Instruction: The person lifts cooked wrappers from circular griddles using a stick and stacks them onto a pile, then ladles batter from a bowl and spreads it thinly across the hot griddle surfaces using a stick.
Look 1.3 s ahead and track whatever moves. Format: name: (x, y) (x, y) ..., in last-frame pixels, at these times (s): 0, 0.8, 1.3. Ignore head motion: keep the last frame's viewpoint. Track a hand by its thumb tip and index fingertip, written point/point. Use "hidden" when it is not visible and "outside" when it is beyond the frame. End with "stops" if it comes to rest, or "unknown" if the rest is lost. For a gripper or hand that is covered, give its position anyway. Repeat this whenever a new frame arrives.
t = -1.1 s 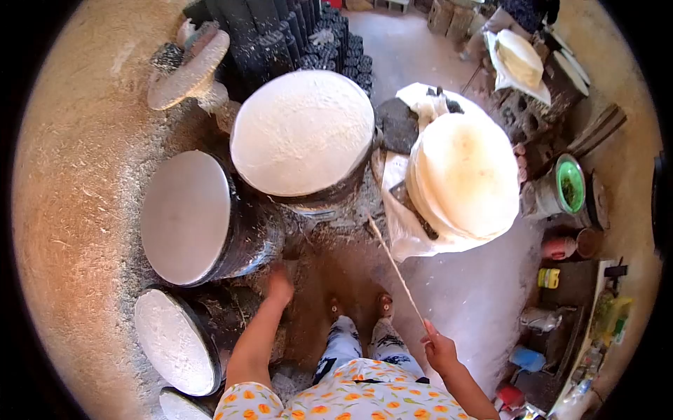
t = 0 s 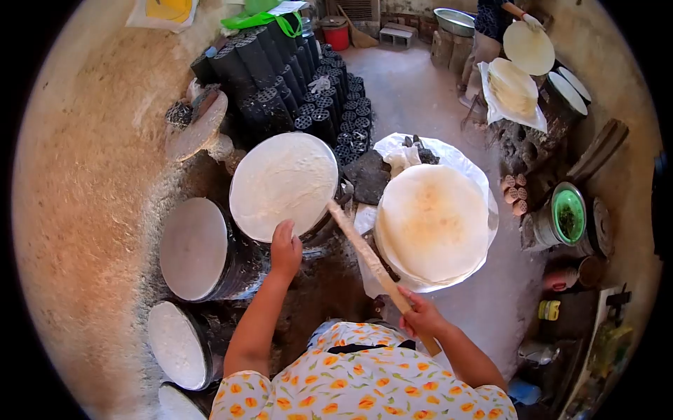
long flat wooden stick: (381, 275) (374, 261) (424, 243)
thin round white wrapper: (284, 186) (265, 179) (247, 177)
left hand: (295, 237)/(291, 223) (272, 190)/(272, 184) (238, 153)/(239, 152)
right hand: (405, 317)/(399, 287) (414, 324)/(406, 305) (426, 312)/(434, 287)

